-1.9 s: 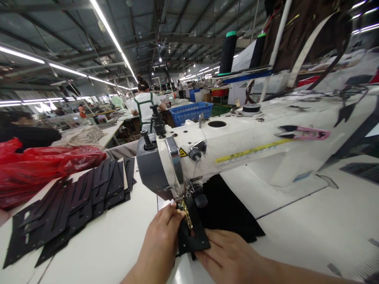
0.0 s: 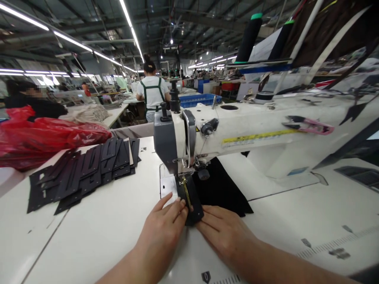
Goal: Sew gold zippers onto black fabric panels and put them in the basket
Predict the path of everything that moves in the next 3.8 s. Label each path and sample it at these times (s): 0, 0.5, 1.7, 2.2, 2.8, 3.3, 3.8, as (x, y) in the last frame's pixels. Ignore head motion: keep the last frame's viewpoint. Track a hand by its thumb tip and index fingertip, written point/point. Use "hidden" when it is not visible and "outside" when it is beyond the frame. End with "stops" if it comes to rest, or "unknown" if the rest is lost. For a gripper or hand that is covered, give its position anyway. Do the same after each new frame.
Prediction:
black fabric panel with gold zipper: (212, 189) (210, 183) (212, 175) (212, 173) stops
left hand: (185, 215)/(192, 211) (184, 201)/(188, 200) (179, 191)/(184, 190) (178, 189)/(183, 190) stops
right hand: (198, 225)/(190, 221) (194, 208)/(189, 211) (193, 196)/(182, 192) (194, 191)/(183, 192) (192, 184)/(183, 186) stops

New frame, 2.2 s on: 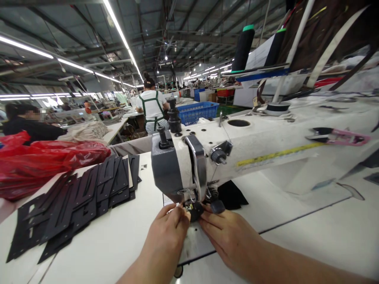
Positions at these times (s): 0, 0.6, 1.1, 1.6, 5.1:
black fabric panel with gold zipper: (225, 196) (225, 193) (226, 193) (228, 193) (246, 245)
left hand: (187, 219)/(193, 219) (187, 219)/(192, 219) (186, 218)/(190, 220) (186, 216)/(190, 219) (188, 234)/(195, 222)
right hand: (207, 224)/(192, 224) (202, 212)/(192, 215) (200, 214)/(191, 215) (202, 213)/(194, 215) (224, 172)/(223, 168)

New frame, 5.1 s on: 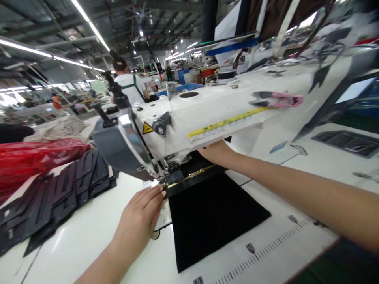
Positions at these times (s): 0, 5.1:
left hand: (161, 207)/(167, 197) (155, 200)/(163, 197)
right hand: (195, 150)/(194, 147) (258, 183)/(258, 185)

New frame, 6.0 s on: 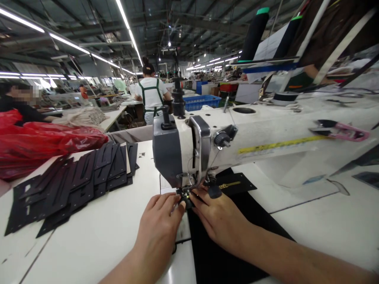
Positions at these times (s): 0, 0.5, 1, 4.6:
black fabric panel with gold zipper: (237, 217) (236, 217) (235, 213) (233, 239)
left hand: (178, 213)/(187, 207) (185, 208)/(188, 208) (181, 205)/(186, 205) (186, 246)/(191, 259)
right hand: (197, 205)/(189, 204) (195, 204)/(190, 204) (194, 200)/(189, 202) (215, 194)/(210, 186)

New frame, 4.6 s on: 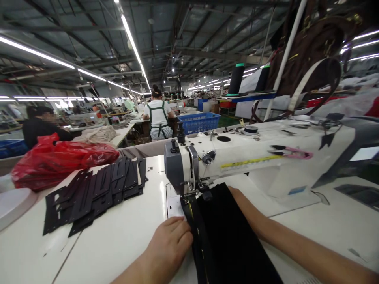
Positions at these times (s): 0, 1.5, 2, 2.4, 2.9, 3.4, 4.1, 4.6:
black fabric panel with gold zipper: (225, 235) (227, 243) (230, 244) (226, 247) (230, 250) (229, 244) (225, 246) (232, 240)
left hand: (189, 238)/(193, 249) (187, 230)/(192, 231) (187, 229)/(192, 232) (186, 228)/(187, 212) (185, 227)/(194, 213) (190, 226)/(196, 215) (187, 226)/(196, 217) (193, 227)/(197, 215)
right hand: (212, 200)/(208, 195) (221, 186)/(218, 186) (221, 187)/(221, 189) (204, 214)/(197, 204) (203, 216)/(195, 205) (204, 216)/(195, 205) (202, 217)/(194, 205) (205, 214)/(194, 204)

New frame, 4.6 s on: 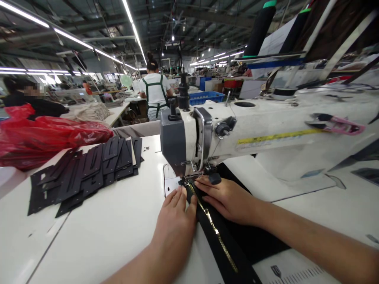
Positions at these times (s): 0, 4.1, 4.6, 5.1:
black fabric panel with gold zipper: (237, 225) (227, 237) (222, 217) (222, 209)
left hand: (192, 210)/(197, 197) (184, 211)/(193, 201) stops

